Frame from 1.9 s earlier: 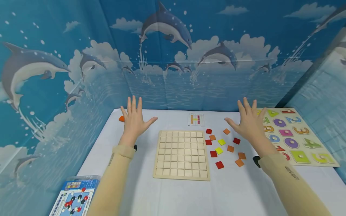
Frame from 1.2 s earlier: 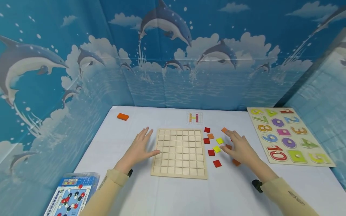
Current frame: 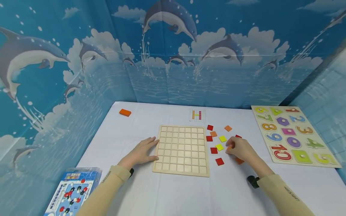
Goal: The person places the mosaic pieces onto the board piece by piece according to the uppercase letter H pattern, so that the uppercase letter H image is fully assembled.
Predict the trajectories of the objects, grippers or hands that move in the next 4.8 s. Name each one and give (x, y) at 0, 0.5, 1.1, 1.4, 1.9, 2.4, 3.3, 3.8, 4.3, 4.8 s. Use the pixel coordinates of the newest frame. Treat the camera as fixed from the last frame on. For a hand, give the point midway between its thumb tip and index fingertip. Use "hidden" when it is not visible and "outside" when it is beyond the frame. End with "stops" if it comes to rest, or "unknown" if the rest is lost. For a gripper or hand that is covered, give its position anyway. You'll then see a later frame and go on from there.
orange square tile: (231, 145) (208, 134) (173, 133) (170, 134) stops
right hand: (232, 149) (208, 136) (176, 131) (174, 133) (175, 133) (198, 129) (245, 153) (243, 158) (243, 161) (240, 160)

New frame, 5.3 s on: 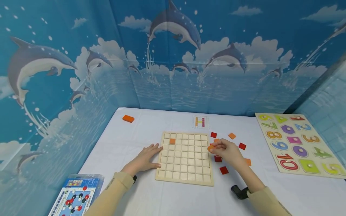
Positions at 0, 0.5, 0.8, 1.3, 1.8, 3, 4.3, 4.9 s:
orange square tile: (211, 148) (179, 143) (174, 146) stops
right hand: (216, 148) (185, 143) (179, 144) (178, 145) (177, 146) (243, 152) (251, 161) (249, 161)

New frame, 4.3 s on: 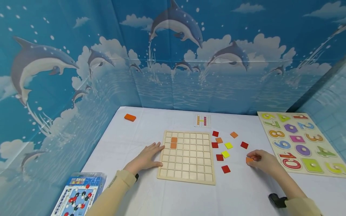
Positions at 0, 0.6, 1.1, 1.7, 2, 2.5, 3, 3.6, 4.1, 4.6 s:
orange square tile: (249, 160) (249, 159) (225, 153) (190, 149) (180, 151) (174, 151) stops
right hand: (253, 160) (252, 160) (229, 152) (194, 148) (185, 149) (180, 150) (178, 150) (179, 151) (193, 141) (222, 134)

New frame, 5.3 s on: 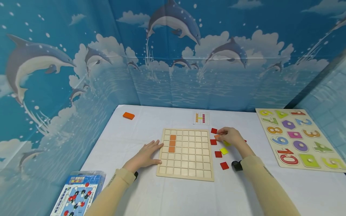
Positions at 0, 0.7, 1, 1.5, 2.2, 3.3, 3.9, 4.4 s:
orange square tile: (218, 137) (219, 138) (219, 138) (220, 138) (208, 141) (171, 156) stops
right hand: (222, 136) (224, 139) (224, 139) (225, 139) (213, 139) (177, 155) (177, 156) (180, 153)

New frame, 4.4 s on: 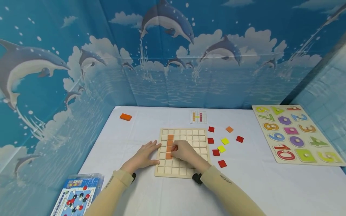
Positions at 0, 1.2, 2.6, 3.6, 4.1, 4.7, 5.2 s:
orange square tile: (230, 130) (230, 130) (230, 131) (182, 151) (168, 162) stops
right hand: (177, 153) (237, 127) (234, 131) (187, 151) (174, 161) (174, 162) (182, 158)

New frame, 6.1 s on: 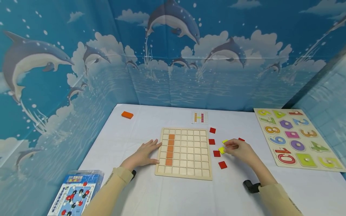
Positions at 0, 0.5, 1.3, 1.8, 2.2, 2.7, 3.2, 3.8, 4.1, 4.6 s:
yellow square tile: (222, 150) (222, 150) (223, 151) (224, 151) (216, 148) (187, 144) (177, 148) stops
right hand: (229, 148) (228, 149) (227, 151) (228, 153) (221, 148) (193, 143) (182, 146) (183, 149) (183, 148) (191, 142)

